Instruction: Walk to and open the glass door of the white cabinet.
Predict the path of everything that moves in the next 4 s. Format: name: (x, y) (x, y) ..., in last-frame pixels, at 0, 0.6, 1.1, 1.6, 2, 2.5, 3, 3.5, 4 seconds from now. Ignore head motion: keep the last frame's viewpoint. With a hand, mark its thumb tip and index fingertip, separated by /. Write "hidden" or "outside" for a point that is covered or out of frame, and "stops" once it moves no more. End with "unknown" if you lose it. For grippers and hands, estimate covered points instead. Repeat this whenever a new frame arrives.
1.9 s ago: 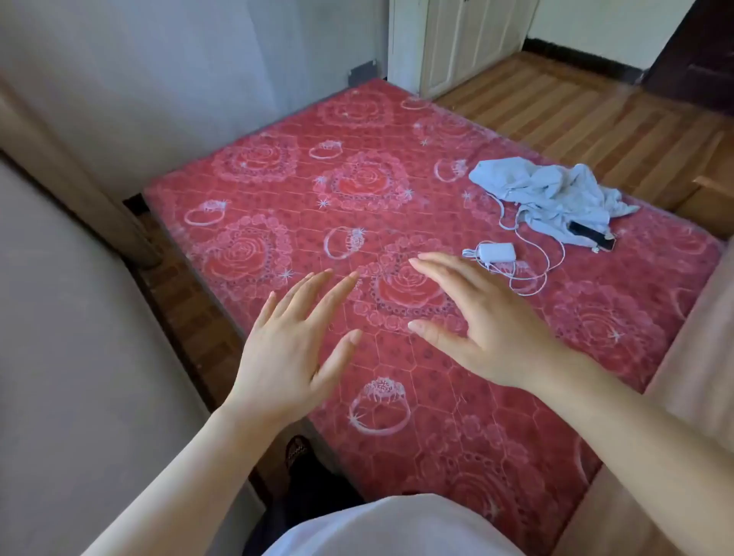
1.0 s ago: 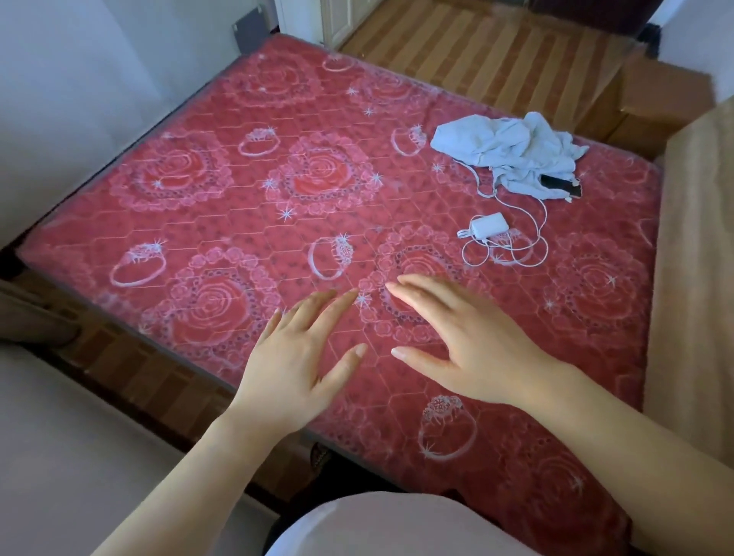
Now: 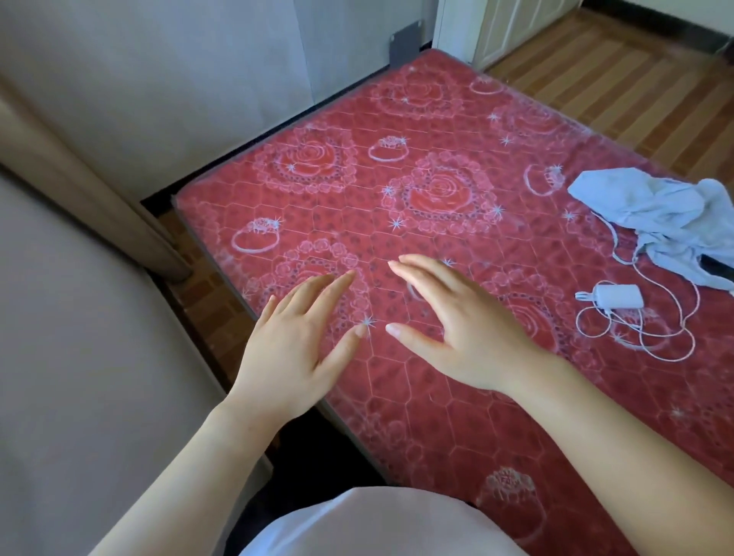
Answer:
left hand: (363, 322)/(353, 268) (208, 135)/(226, 111) (165, 88)/(178, 69) outside outside outside outside outside outside
right hand: (387, 324)/(387, 257) (223, 141)/(248, 104) (179, 94)/(201, 63) outside outside outside outside outside outside

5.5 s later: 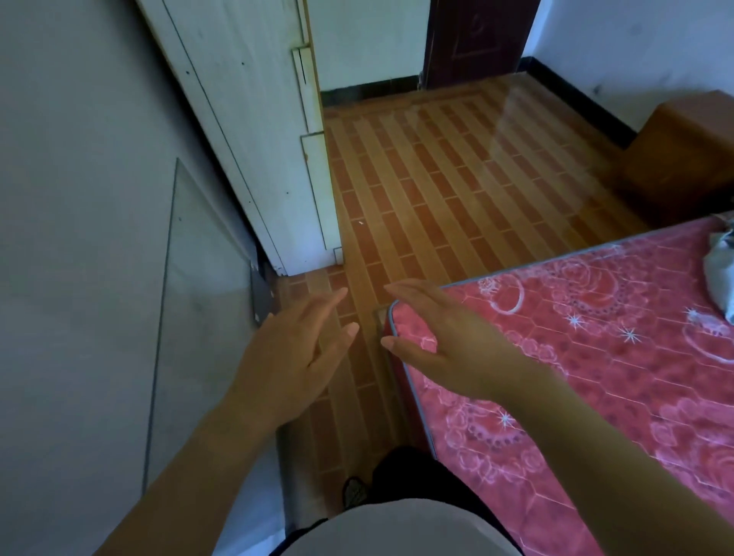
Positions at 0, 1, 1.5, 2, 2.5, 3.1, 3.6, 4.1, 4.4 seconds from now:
left hand: (356, 323)/(351, 285) (315, 84)/(319, 92) (357, 46)/(365, 49) (420, 9)/(421, 12) outside outside outside outside outside
right hand: (382, 340)/(381, 283) (332, 103)/(335, 90) (364, 55)/(376, 50) (426, 14)/(432, 8) outside outside outside outside outside

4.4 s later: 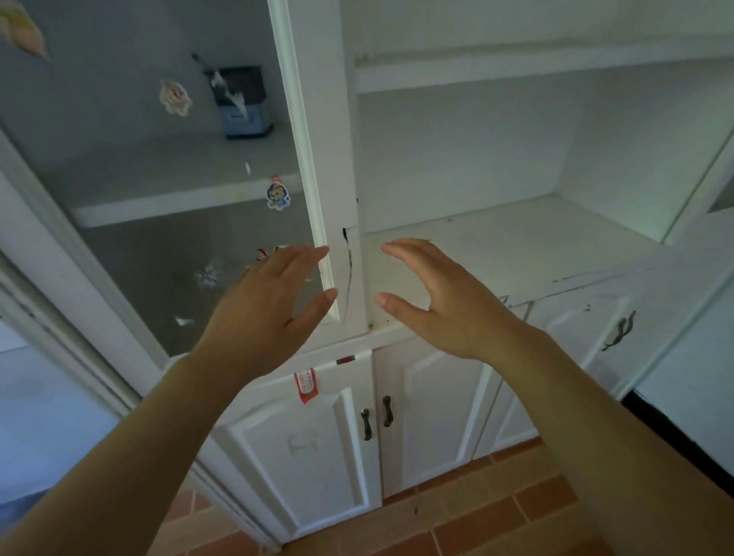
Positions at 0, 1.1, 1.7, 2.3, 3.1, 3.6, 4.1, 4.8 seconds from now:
white-framed glass cabinet door: (189, 161) (189, 161) (189, 161) (189, 161) outside outside outside outside
left hand: (335, 287)/(327, 248) (293, 9)/outside outside outside outside outside outside unknown
right hand: (377, 292)/(382, 239) (339, 28)/outside outside outside outside outside outside outside

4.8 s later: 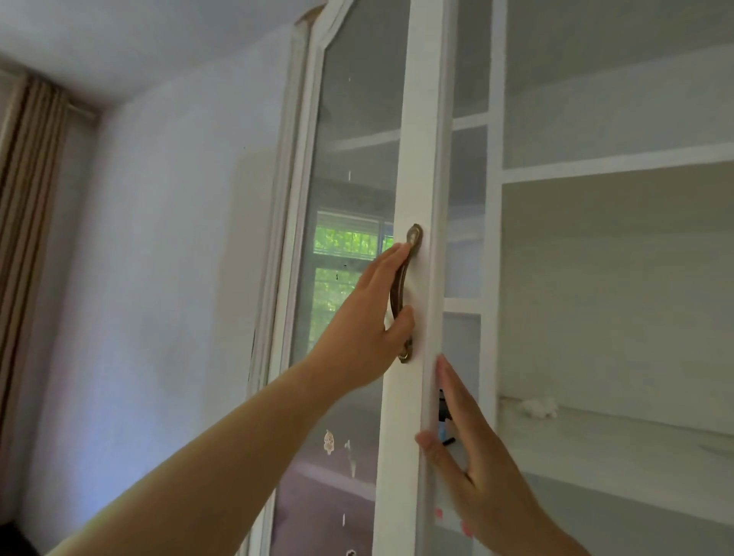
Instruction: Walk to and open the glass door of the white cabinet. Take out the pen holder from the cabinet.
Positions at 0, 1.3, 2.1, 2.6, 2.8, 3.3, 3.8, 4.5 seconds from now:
white-framed glass cabinet door: (356, 264) (337, 251) (304, 255) (282, 265) (278, 262) (279, 272) (291, 271) (233, 344)
left hand: (410, 306)/(409, 244) (306, 294)/(308, 223) (170, 282)/(175, 211) (50, 270)/(57, 206) (10, 268)/(30, 209) outside/(17, 209) outside/(11, 210) outside
right hand: (418, 435)/(437, 357) (288, 455)/(321, 353) (72, 452)/(135, 342) outside outside outside outside outside

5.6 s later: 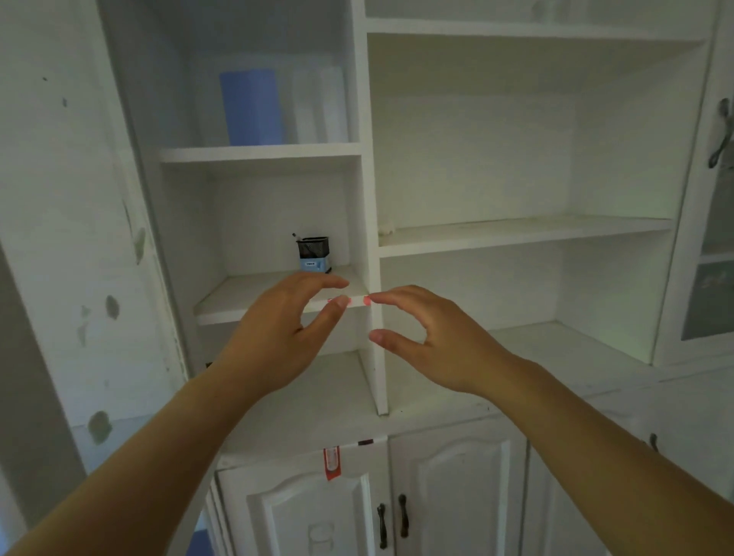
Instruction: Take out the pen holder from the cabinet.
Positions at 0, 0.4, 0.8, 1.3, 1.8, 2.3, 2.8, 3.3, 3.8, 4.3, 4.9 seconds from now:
black mesh pen holder with blue label: (314, 256) (314, 256) (314, 256) (314, 256) (314, 256) (312, 254) (302, 257) (299, 262) (294, 267) (295, 268) (305, 268)
left hand: (344, 296)/(351, 275) (304, 268)/(306, 258) (286, 266)/(285, 259) (280, 247)/(279, 241) (290, 228)/(289, 224) (303, 243)/(299, 232) (294, 242)/(292, 232) (291, 270)/(282, 250) (285, 259)/(279, 243) (284, 261)/(279, 246) (277, 266)/(271, 252)
right hand: (369, 329)/(364, 291) (332, 285)/(331, 261) (306, 270)/(307, 252) (298, 240)/(304, 232) (306, 241)/(323, 225) (306, 245)/(319, 231) (301, 250)/(308, 233) (297, 258)/(298, 240) (296, 256)/(295, 242) (297, 262)/(297, 240) (306, 259)/(308, 238)

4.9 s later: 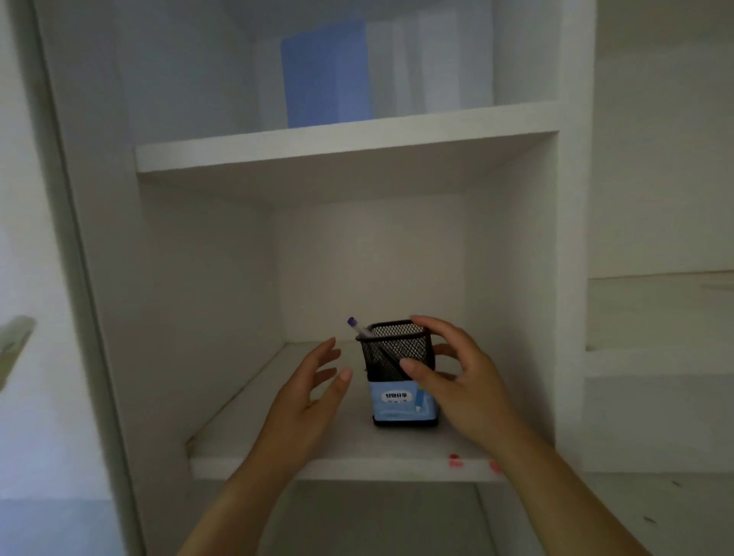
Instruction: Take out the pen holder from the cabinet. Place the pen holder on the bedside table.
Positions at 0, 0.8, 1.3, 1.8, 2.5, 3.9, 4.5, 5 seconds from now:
black mesh pen holder with blue label: (400, 375) outside hidden hidden hidden hidden hidden hidden
left hand: (347, 372)/(339, 335) outside unknown
right hand: (404, 361)/(411, 316) outside unknown

